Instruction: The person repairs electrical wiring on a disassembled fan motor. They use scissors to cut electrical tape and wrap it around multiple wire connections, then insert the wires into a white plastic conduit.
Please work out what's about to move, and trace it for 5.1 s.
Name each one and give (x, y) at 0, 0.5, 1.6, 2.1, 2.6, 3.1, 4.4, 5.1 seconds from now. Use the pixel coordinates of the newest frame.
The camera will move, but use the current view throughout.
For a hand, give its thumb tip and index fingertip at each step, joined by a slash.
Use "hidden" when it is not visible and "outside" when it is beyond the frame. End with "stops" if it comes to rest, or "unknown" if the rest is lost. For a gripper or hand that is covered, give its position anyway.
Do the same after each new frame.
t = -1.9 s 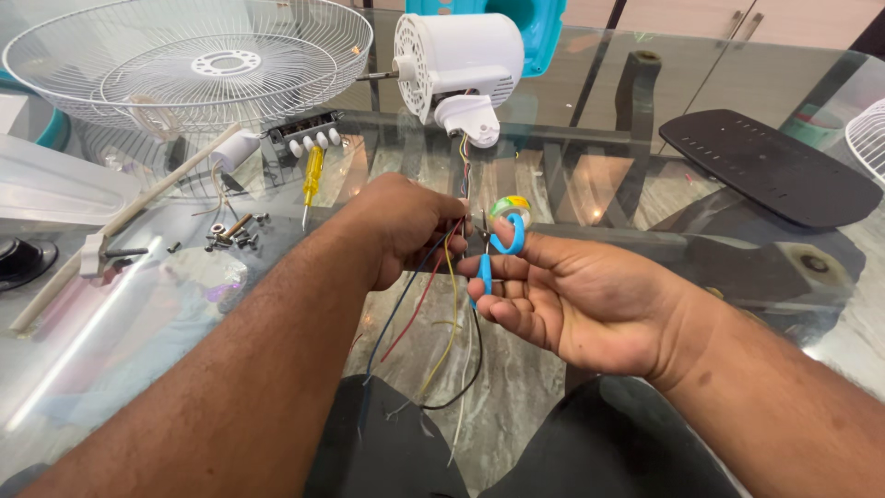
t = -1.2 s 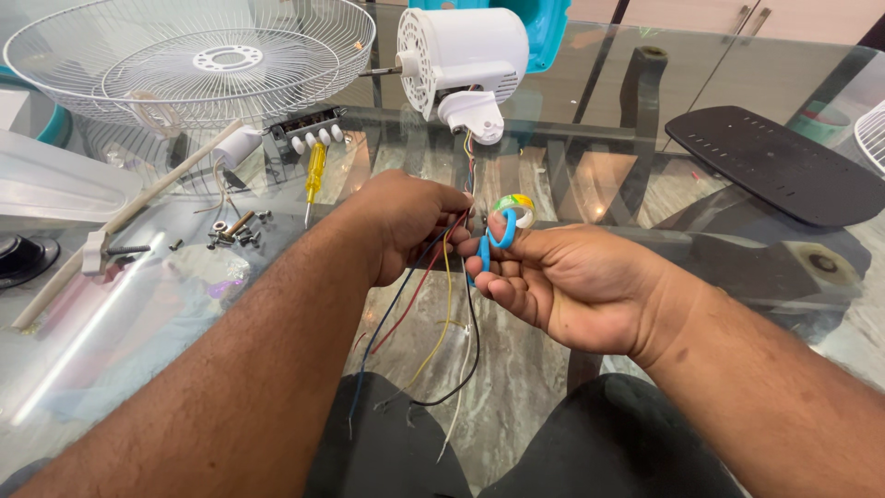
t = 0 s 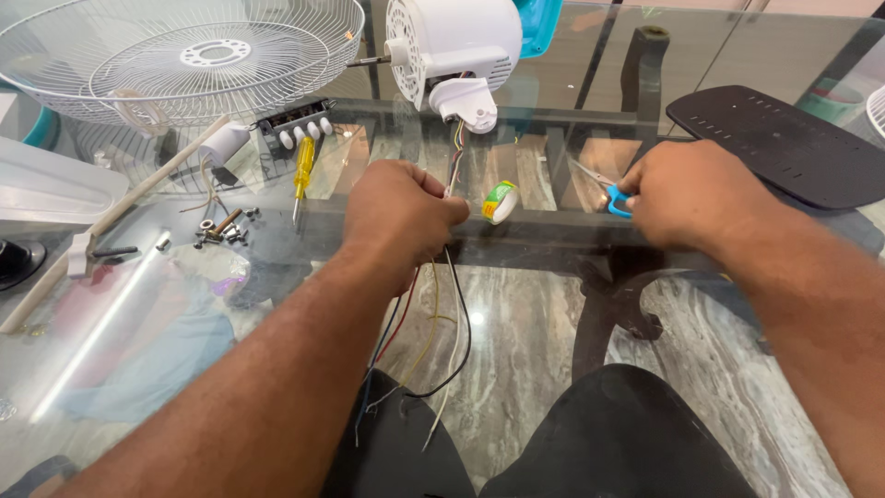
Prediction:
green and yellow tape roll: (501, 202) (498, 212) (575, 197) (597, 201) (597, 201) (597, 201) (601, 199) (529, 238)
bundle of colored wires: (431, 274) (447, 281) (479, 255) (507, 269) (508, 210) (540, 226) (482, 172) (504, 222)
left hand: (461, 213)/(440, 212) (465, 210)/(441, 197) (477, 169)/(483, 178) (469, 159)/(491, 178) (442, 173)/(453, 173) (471, 184)/(478, 160) (449, 199)/(441, 190) (498, 211)/(514, 200)
right hand: (642, 211)/(620, 202) (501, 225)/(505, 210) (545, 194)/(584, 151) (483, 227)/(468, 246) (525, 202)/(511, 237) (564, 228)/(571, 265) (613, 227)/(610, 202) (558, 254)/(545, 245)

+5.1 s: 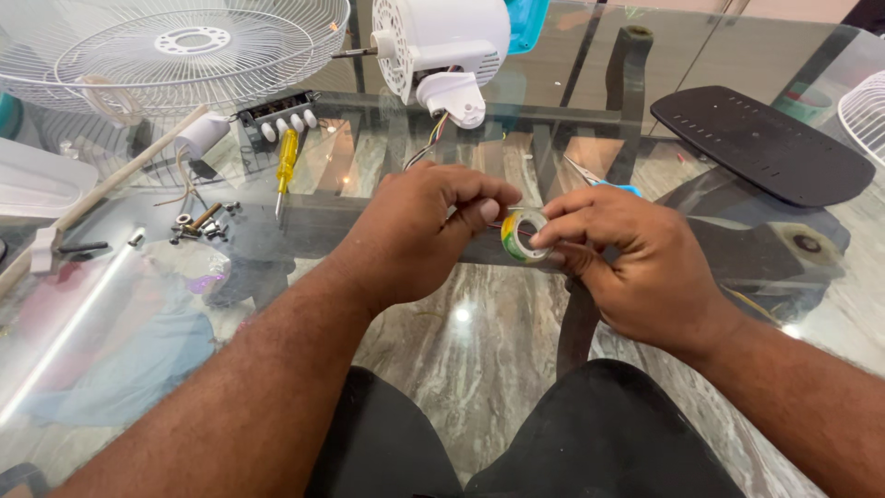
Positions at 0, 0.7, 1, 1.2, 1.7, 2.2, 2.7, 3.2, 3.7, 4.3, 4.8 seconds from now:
green and yellow tape roll: (524, 235) (525, 246) (531, 246) (541, 234) (583, 150) (533, 216) (526, 151) (569, 140) (571, 140) (526, 158) (510, 164)
bundle of colored wires: (498, 219) (517, 215) (515, 222) (503, 228) (442, 131) (471, 99) (543, 164) (532, 180) (527, 179) (526, 171) (522, 172)
left hand: (492, 207)/(509, 197) (501, 224)/(494, 226) (503, 211)/(495, 217) (485, 209)/(490, 197) (455, 171)/(446, 186) (449, 112)/(456, 144) (521, 181)/(513, 181) (509, 183)/(494, 189) (499, 184)/(494, 193) (501, 176)/(473, 147) (496, 172)/(502, 171)
right hand: (552, 251)/(539, 243) (546, 270)/(537, 251) (529, 274)/(543, 256) (542, 253)/(554, 254) (593, 161)/(571, 187) (506, 261)/(528, 228) (514, 196)/(504, 190) (559, 158)/(547, 151) (553, 170)/(547, 160) (521, 190)/(519, 192) (515, 201)/(502, 186)

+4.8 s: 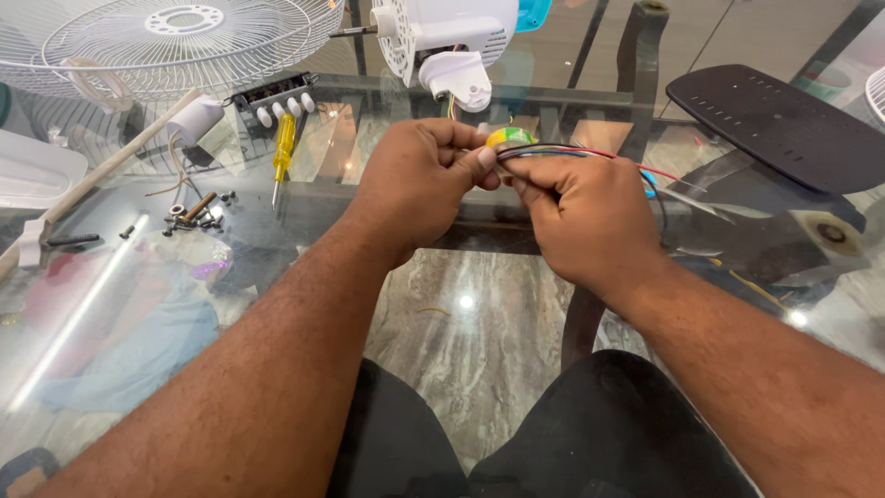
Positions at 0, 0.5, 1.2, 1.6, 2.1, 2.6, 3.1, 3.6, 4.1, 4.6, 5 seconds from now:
green and yellow tape roll: (510, 141) (509, 142) (507, 162) (505, 167) (517, 156) (521, 127) (514, 129) (494, 123) (509, 133) (506, 148) (512, 183)
bundle of colored wires: (523, 151) (519, 155) (524, 140) (520, 133) (443, 108) (524, 176) (523, 169) (526, 138) (532, 141) (533, 133) (515, 152)
left hand: (495, 151)/(502, 150) (488, 152)/(498, 153) (488, 143)/(497, 141) (482, 137)/(487, 151) (488, 156)/(493, 165) (506, 179)/(511, 172) (501, 175)/(497, 175) (491, 157)/(473, 156) (498, 165)/(482, 159) (498, 148)/(489, 143) (490, 149)/(487, 146)
right hand: (516, 181)/(501, 165) (535, 168)/(513, 166) (510, 193)/(497, 174) (507, 199)/(495, 183) (531, 141)/(514, 165) (550, 101)/(514, 118) (535, 101)/(528, 127) (478, 242)/(493, 242) (492, 173)/(511, 181) (499, 171)/(507, 171) (507, 171)/(499, 207)

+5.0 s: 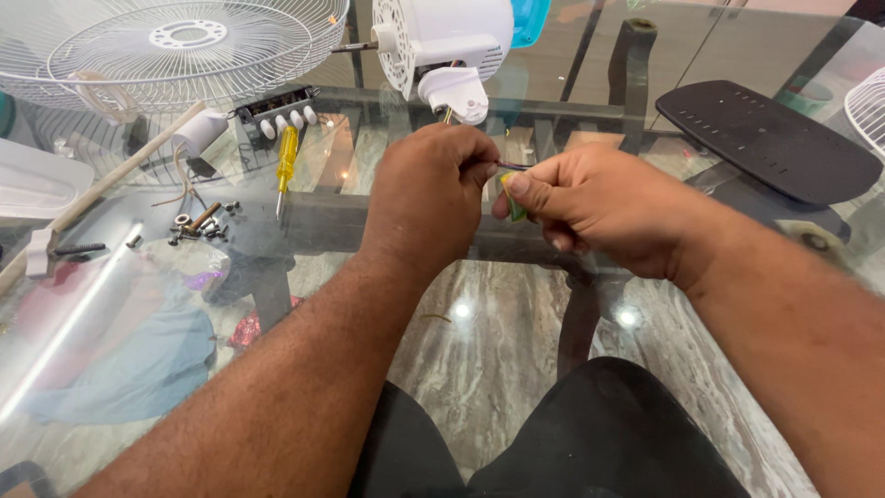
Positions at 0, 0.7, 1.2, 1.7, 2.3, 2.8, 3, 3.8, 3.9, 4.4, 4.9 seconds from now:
blue-handled scissors: (639, 195) (639, 195) (639, 195) (639, 195) (639, 195) (616, 189) (609, 188) (606, 188) (605, 188) (603, 189) (618, 224)
green and yellow tape roll: (512, 196) (513, 147) (510, 194) (509, 207) (485, 217) (484, 202) (490, 198) (511, 214) (513, 215) (492, 217) (492, 217)
bundle of colored wires: (514, 166) (529, 171) (528, 164) (532, 184) (499, 221) (477, 252) (478, 252) (473, 260) stops
left hand: (490, 163)/(487, 161) (498, 171)/(494, 165) (495, 164)/(504, 141) (490, 178)/(490, 174) (456, 194)/(463, 191) (472, 181)/(473, 187) (469, 185)/(475, 184) (467, 207)/(447, 173) (467, 208)/(445, 175) (462, 206)/(455, 185) (455, 207)/(453, 185)
right hand: (506, 184)/(499, 220) (521, 121)/(523, 172) (507, 229)/(503, 219) (512, 236)/(532, 232) (505, 237)/(506, 256) (568, 175)/(579, 171) (605, 206)/(604, 176) (530, 220)/(518, 203) (531, 226)/(520, 206) (616, 201)/(613, 181) (636, 236)/(628, 208)

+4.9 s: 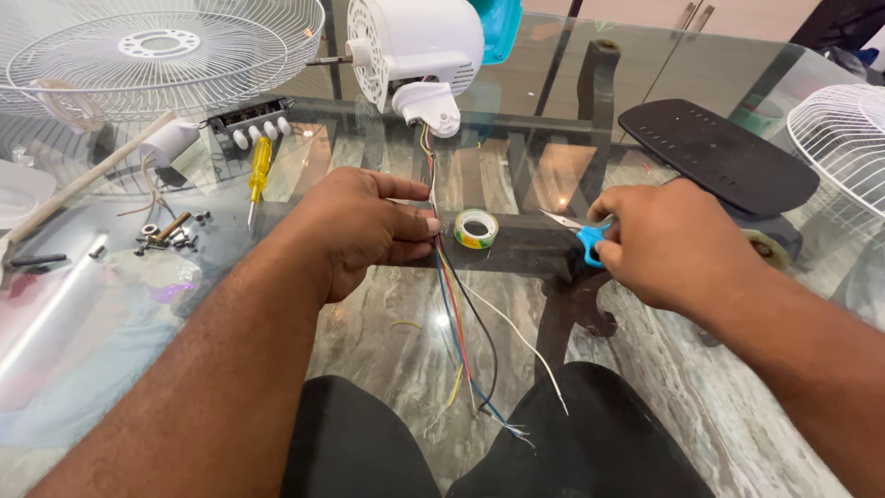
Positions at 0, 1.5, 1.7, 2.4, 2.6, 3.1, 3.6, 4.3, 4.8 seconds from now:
blue-handled scissors: (588, 237) (453, 256) (484, 272) (628, 220) stops
green and yellow tape roll: (476, 230) (476, 230) (476, 230) (476, 230) (458, 237) (514, 216) (525, 239) stops
bundle of colored wires: (445, 270) (426, 275) (416, 272) (410, 275) (392, 276) (420, 269) (434, 277) (494, 288) (468, 303)
left hand: (431, 221)/(430, 200) (421, 213)/(407, 174) (421, 209)/(401, 174) (413, 218)/(401, 168) (403, 223)/(386, 152) (391, 203)/(375, 161) (414, 274)/(403, 236) (272, 279)/(244, 249) (468, 254)/(466, 272)
right hand: (605, 248)/(598, 221) (468, 243)/(444, 264) (487, 261)/(480, 274) (459, 250)/(459, 204) (457, 254)/(454, 221) (507, 223)/(517, 186) (488, 257)/(486, 260) (487, 266)/(469, 277) (457, 292)/(459, 317)

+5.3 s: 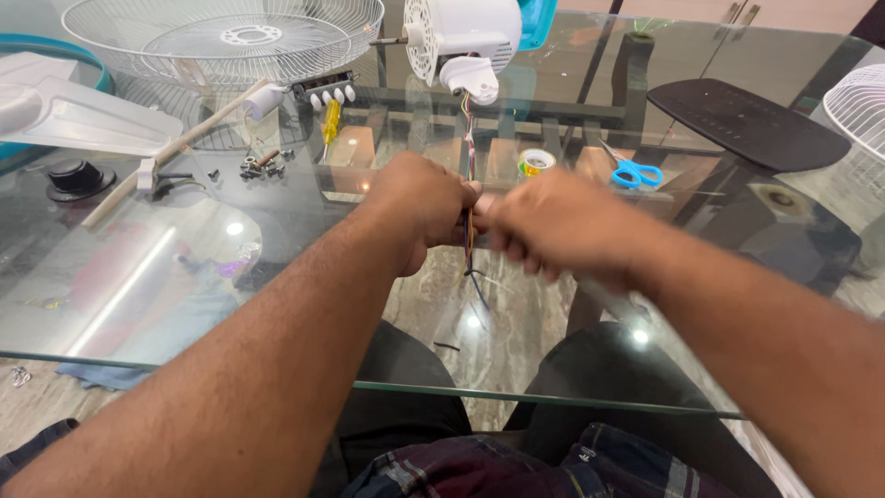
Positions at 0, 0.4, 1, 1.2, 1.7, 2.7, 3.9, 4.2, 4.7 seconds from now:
green and yellow tape roll: (536, 163) (532, 164) (498, 200) (501, 205) (489, 213) (451, 190) (450, 188) (462, 186) (512, 208)
bundle of colored wires: (470, 219) (478, 223) (471, 219) (471, 216) (466, 223) (480, 208) (479, 207) (475, 235) (472, 197)
left hand: (474, 189)/(472, 195) (490, 204)/(483, 209) (485, 229)/(483, 228) (478, 233)/(477, 224) (473, 206)/(474, 227) (481, 216)/(481, 217) (479, 204)/(470, 204) (477, 211)/(427, 192) (463, 206)/(426, 186)
right hand: (480, 207)/(503, 244) (527, 178)/(544, 163) (513, 210)/(498, 213) (522, 207)/(503, 219) (510, 210)/(493, 229) (489, 207)/(488, 178) (489, 203)/(465, 207) (465, 173)/(459, 187) (504, 168)/(507, 210)

